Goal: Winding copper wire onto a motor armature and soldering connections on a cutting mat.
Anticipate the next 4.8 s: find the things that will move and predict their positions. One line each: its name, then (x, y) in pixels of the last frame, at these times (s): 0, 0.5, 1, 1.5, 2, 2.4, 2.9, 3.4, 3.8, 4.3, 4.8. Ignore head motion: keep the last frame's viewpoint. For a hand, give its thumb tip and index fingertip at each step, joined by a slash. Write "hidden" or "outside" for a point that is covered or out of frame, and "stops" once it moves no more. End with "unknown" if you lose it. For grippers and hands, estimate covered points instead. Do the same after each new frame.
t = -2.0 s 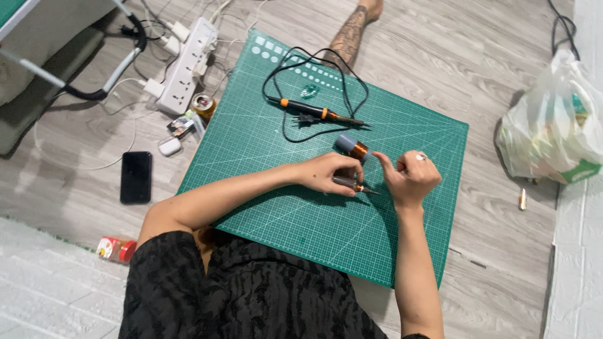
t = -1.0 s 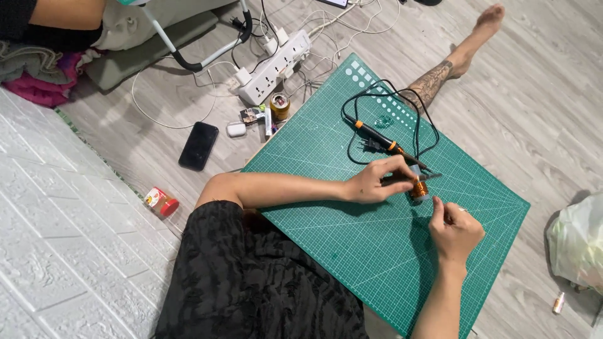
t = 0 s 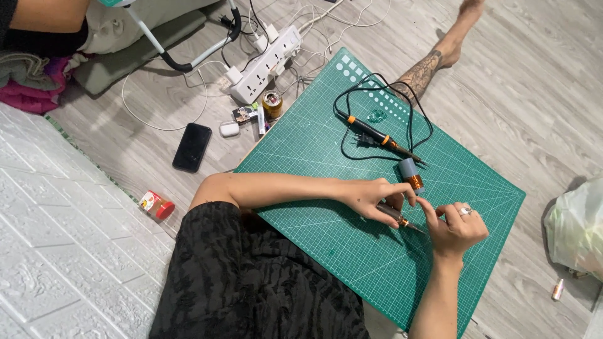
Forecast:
brown-handled screwdriver with copper winding: (399, 218) (402, 218) (401, 201) (403, 167) (407, 197) (394, 170) (390, 172) (390, 170) stops
left hand: (395, 227)/(411, 206) (399, 225)/(409, 213) (403, 211)/(409, 203) (404, 174)/(405, 168) (402, 190)/(409, 190) (398, 155)/(406, 157) (396, 161)/(399, 162) (394, 160)/(398, 164) (398, 174)/(397, 168) stops
right hand: (417, 196)/(441, 220) (417, 196)/(442, 221) (424, 193)/(445, 221) (420, 192)/(428, 217) (424, 193)/(425, 207) (420, 187)/(424, 210) (416, 186)/(420, 211) (414, 187)/(419, 211) (414, 187)/(419, 210) stops

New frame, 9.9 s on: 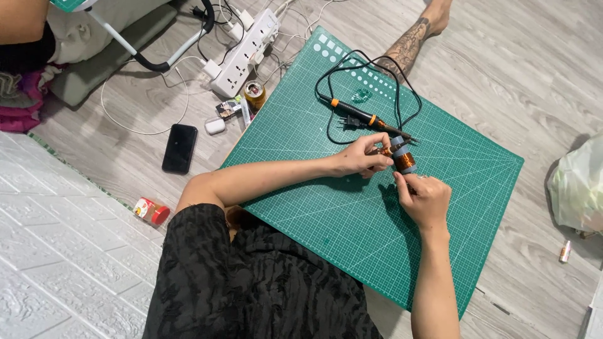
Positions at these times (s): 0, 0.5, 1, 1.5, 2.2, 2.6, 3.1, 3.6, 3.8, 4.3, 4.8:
brown-handled screwdriver with copper winding: (386, 151) (383, 158) (385, 179) (391, 189) (389, 187) (389, 185) (393, 181) (394, 181) (394, 180) (395, 175) (383, 149)
left hand: (392, 161)/(387, 155) (390, 152)/(385, 158) (394, 185)/(390, 182) (395, 197)/(395, 177) (393, 192)/(393, 187) (392, 194)/(392, 185) (396, 186)/(393, 178) (397, 185)/(394, 177) (397, 186)/(395, 177) (395, 179)/(396, 173) (391, 150)/(389, 150)
right hand: (399, 172)/(406, 192) (395, 176)/(404, 199) (397, 180)/(403, 199) (405, 171)/(419, 187) (405, 168)/(422, 186) (404, 167)/(419, 184) (414, 164)/(426, 181) (417, 164)/(423, 176) (418, 164)/(423, 174) (426, 164)/(425, 172) (415, 169)/(410, 169)

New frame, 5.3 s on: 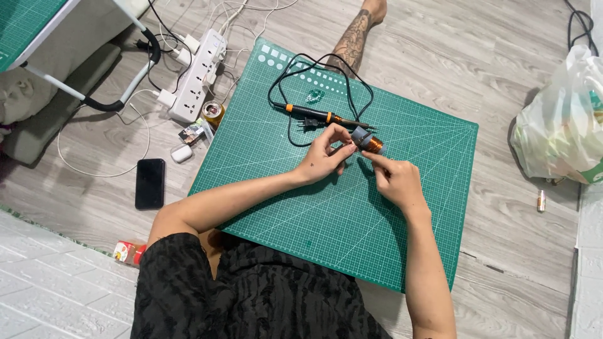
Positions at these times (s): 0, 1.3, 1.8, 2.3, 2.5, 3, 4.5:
brown-handled screwdriver with copper winding: (347, 146) (359, 179) stops
left hand: (352, 145)/(350, 138) (361, 183)/(359, 176) (361, 184)/(361, 179) (361, 181)/(360, 177) (362, 184)/(362, 179) (361, 183)/(364, 174) (365, 188)/(367, 179)
right hand: (380, 165)/(367, 156) (384, 153)/(384, 154) (386, 152)/(387, 155) (388, 151)/(388, 153) (386, 151)/(387, 154) (385, 152)/(385, 154) (383, 161)/(378, 158)

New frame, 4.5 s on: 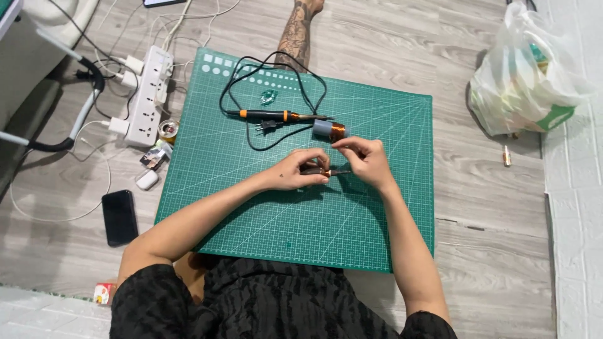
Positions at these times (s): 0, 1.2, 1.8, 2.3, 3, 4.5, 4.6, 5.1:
brown-handled screwdriver with copper winding: (323, 172) (319, 147) (317, 148) (324, 175) (323, 176) (323, 174) stops
left hand: (328, 179)/(329, 170) (316, 145)/(317, 146) (316, 148)/(316, 143) (324, 180)/(328, 164) (322, 183)/(324, 160) (324, 179)/(326, 169) (324, 179)/(325, 169) (326, 175)/(325, 167)
right hand: (340, 149)/(335, 147) (340, 153)/(333, 153) (337, 158)/(329, 159) (334, 159)/(327, 156) (329, 154)/(351, 156) (332, 152)/(356, 158) (335, 150)/(359, 157) (344, 140)/(355, 148)

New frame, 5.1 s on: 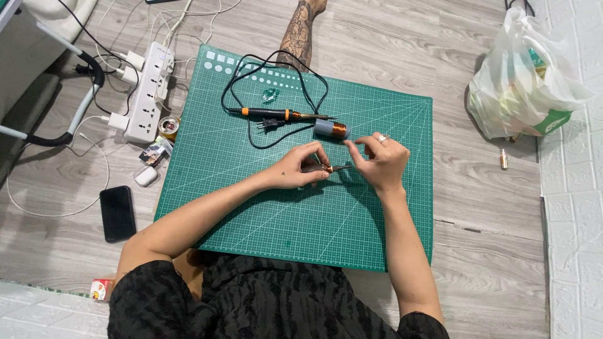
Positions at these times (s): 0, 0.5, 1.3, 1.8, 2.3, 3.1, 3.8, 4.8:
brown-handled screwdriver with copper winding: (326, 169) (328, 169) (327, 166) (324, 166) (318, 144) (322, 185) (325, 175) (323, 174)
left hand: (328, 173)/(327, 165) (329, 178)/(326, 169) (330, 171)/(329, 164) (329, 171)/(327, 165) (315, 142)/(318, 146) (324, 196)/(326, 180) (326, 185)/(328, 167) (324, 184)/(327, 165)
right hand: (347, 139)/(357, 148) (418, 98)/(468, 73) (362, 139)/(355, 128) (339, 151)/(334, 151) (339, 153)/(335, 153) (334, 167)/(329, 164) (336, 156)/(336, 153) (336, 156)/(335, 155)

